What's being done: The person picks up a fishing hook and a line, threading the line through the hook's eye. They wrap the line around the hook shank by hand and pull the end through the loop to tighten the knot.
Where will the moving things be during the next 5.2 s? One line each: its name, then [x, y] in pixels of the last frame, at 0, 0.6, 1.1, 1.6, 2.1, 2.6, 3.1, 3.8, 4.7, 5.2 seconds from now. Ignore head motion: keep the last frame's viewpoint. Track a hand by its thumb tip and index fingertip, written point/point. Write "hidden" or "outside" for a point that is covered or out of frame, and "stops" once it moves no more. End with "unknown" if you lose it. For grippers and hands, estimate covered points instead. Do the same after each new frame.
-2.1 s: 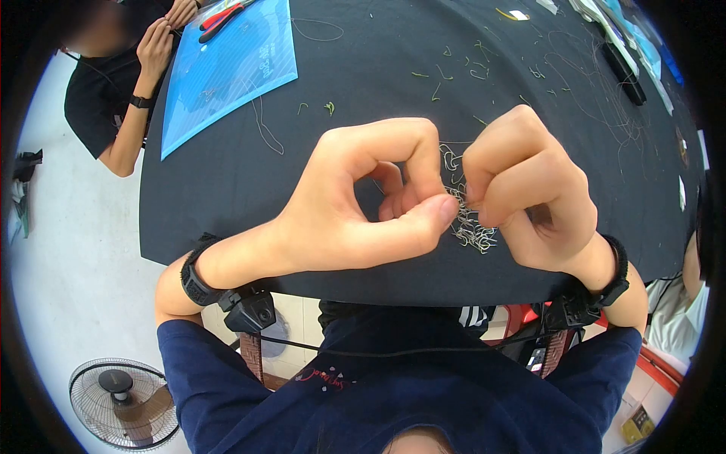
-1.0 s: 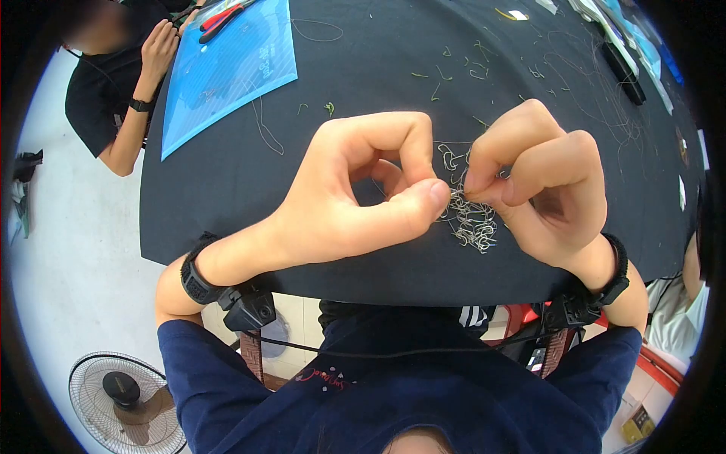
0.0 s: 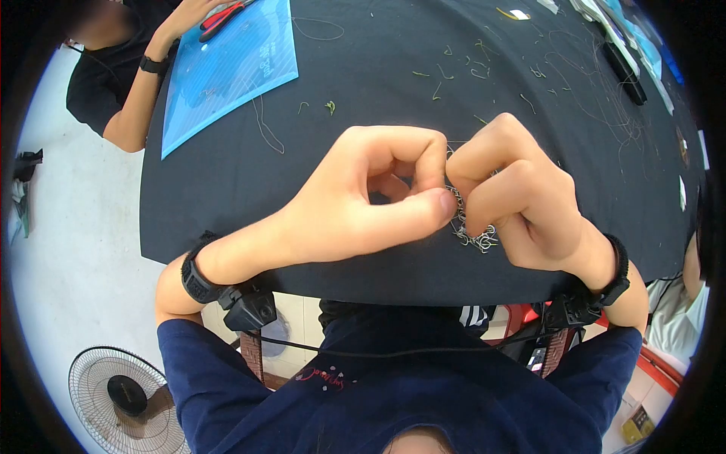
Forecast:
silver fishing hook: [453, 193] [452, 188] [455, 187] [459, 189] [463, 174] [467, 172] [470, 169] [456, 169] [450, 188] [446, 178]
thin fishing line: [454, 190] [461, 189] [461, 186] [466, 187] [471, 168] [474, 171] [476, 163] [471, 158] [466, 174] [461, 172]
left hand: [453, 200]/[418, 212] [449, 174]/[405, 204] [453, 173]/[417, 205] [462, 175]/[428, 210] [459, 176]/[430, 181] [453, 179]/[434, 175] [459, 173]/[441, 173] [442, 183]/[426, 177] [418, 187]/[426, 197] [416, 175]/[413, 190]
right hand: [474, 188]/[473, 221] [472, 183]/[500, 185] [469, 181]/[493, 188] [475, 178]/[487, 197] [479, 160]/[479, 138] [480, 176]/[477, 167] [485, 161]/[480, 146] [484, 151]/[483, 136] [496, 157]/[475, 153] [507, 156]/[482, 155]

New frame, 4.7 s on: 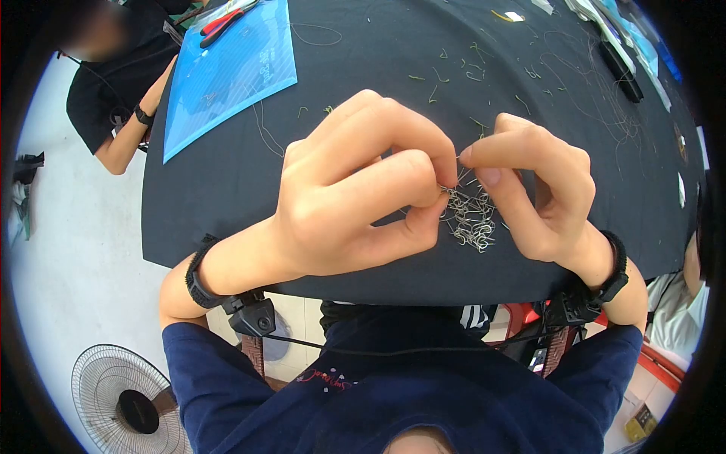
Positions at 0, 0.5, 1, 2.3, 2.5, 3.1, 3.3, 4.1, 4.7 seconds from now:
silver fishing hook: [446, 188] [441, 179] [444, 179] [445, 177] [446, 176] [464, 182] [467, 174] [464, 180] [460, 170]
thin fishing line: [461, 175] [456, 173] [460, 171] [469, 170] [474, 157] [435, 221] [391, 198] [390, 199] [478, 167]
left hand: [414, 189]/[422, 197] [412, 177]/[409, 190] [407, 174]/[406, 191] [406, 172]/[405, 189] [408, 171]/[411, 182] [426, 185]/[450, 175] [454, 214]/[438, 155] [433, 179]/[435, 169] [436, 185]/[429, 174]
right hand: [490, 158]/[470, 154] [501, 157]/[476, 156] [506, 152]/[480, 151] [518, 152]/[501, 148] [519, 149]/[502, 116] [478, 184]/[480, 163] [486, 165]/[487, 152] [481, 179]/[479, 162] [477, 179]/[482, 146]

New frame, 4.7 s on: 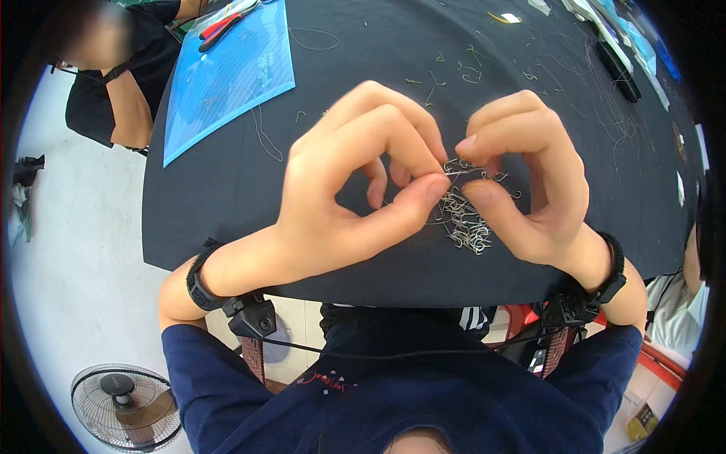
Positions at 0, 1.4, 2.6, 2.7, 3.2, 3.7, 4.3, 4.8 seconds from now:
silver fishing hook: [453, 174] [445, 216] [463, 140] [469, 120] [509, 87] [480, 105] [473, 114] [467, 122]
thin fishing line: [471, 170] [418, 222] [408, 217] [441, 134] [479, 129] [457, 132] [452, 136] [448, 140]
left hand: [429, 189]/[422, 179] [439, 196]/[441, 176] [416, 149]/[422, 135] [410, 146]/[418, 132] [422, 184]/[430, 175] [416, 194]/[422, 181] [419, 191]/[423, 175] [419, 175]/[418, 163]
right hand: [470, 183]/[473, 150] [446, 224]/[462, 186] [480, 147]/[483, 134] [485, 122]/[487, 112] [517, 99]/[517, 87] [489, 115]/[491, 105] unknown

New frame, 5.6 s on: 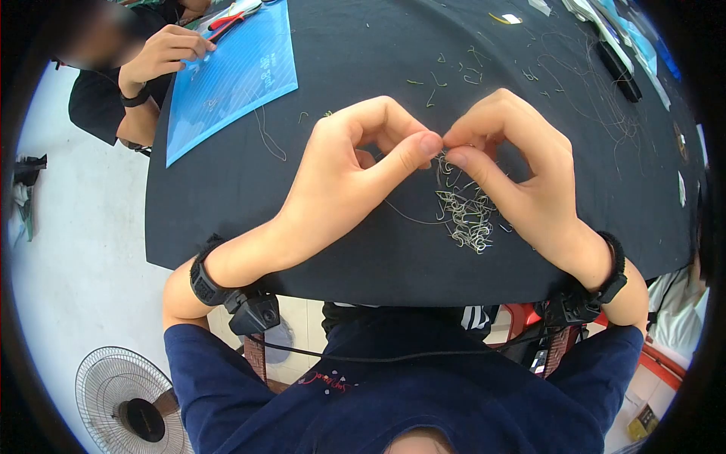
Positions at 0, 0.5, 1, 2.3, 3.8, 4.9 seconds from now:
left hand: [434, 143]/[424, 147] [436, 139]/[434, 140] [413, 147]/[424, 135] [425, 151]/[425, 136] [429, 128]/[445, 135] [438, 141]/[436, 141]
right hand: [458, 154]/[459, 142] [460, 155]/[462, 146] [468, 143]/[467, 133] [464, 143]/[464, 137] [471, 143]/[471, 134] [463, 151]/[469, 137]

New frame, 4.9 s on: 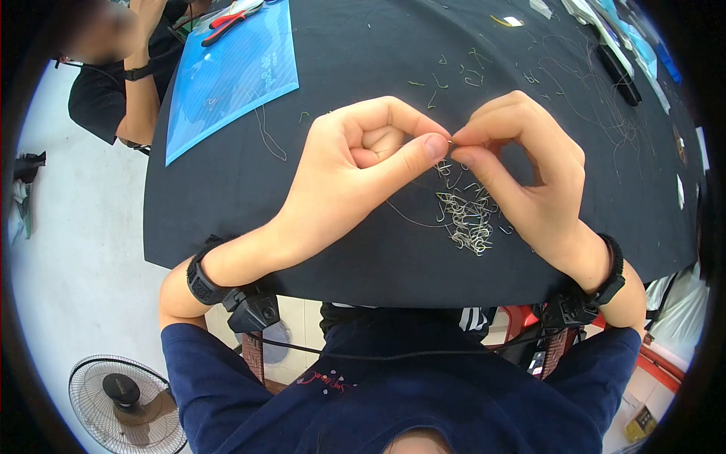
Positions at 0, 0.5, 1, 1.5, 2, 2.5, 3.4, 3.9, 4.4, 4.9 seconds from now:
silver fishing hook: hidden hidden hidden hidden hidden [419, 143] [537, 81] hidden hidden hidden
thin fishing line: [404, 216] [403, 217] [405, 216] [406, 217] [406, 213] [403, 184] [495, 158] [413, 213] [414, 218] [418, 223]
silver fishing hook: [449, 141] [450, 143] [454, 147] [451, 149] [447, 140] [418, 114] [438, 131] [448, 139] stops
left hand: [441, 142]/[438, 143] [433, 144]/[433, 143] [431, 149]/[434, 142] [433, 154]/[434, 143] [427, 140]/[425, 140] [397, 111]/[396, 108] [375, 367]/[374, 361] [430, 135]/[431, 132] [428, 135]/[427, 134] [429, 145]/[415, 147]
right hand: [464, 152]/[471, 139] [466, 149]/[475, 140] [474, 152]/[479, 142] [469, 153]/[473, 144] [471, 153]/[452, 142] [467, 153]/[437, 130] [561, 79]/[535, 55] [477, 135]/[470, 122] [459, 165]/[462, 157] [448, 168]/[443, 163]

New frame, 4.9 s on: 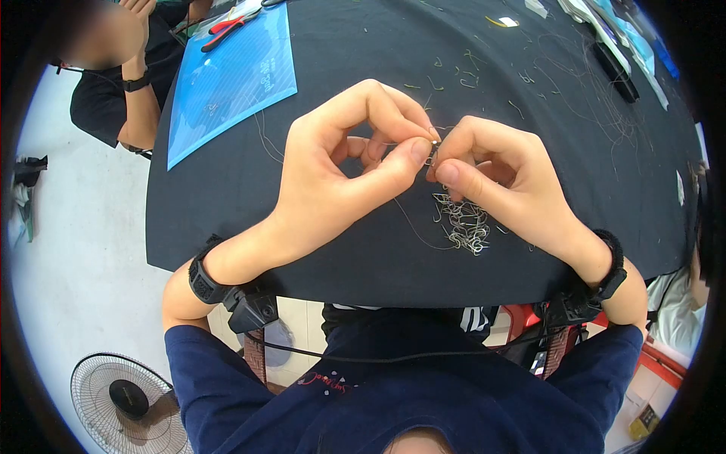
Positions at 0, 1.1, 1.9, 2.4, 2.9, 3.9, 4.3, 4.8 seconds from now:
thin fishing line: [411, 225] [408, 222] [407, 217] [418, 205] [418, 200] [448, 184] [385, 184] [436, 194]
silver fishing hook: [434, 142] [432, 138] [425, 134] [432, 140] [429, 141] [442, 187] [441, 185] [439, 173]
left hand: [419, 148]/[406, 150] [418, 144]/[405, 146] [411, 142]/[402, 141] [414, 151]/[408, 144] [413, 151]/[409, 142] [413, 188]/[411, 182] [416, 191]/[408, 186] [411, 178]/[408, 178]
right hand: [440, 170]/[436, 166] [450, 162]/[440, 165] [461, 145]/[449, 144] [458, 156]/[456, 157] [476, 193]/[479, 190] [475, 216]/[475, 214] [443, 179]/[447, 178] [435, 237]/[436, 224]

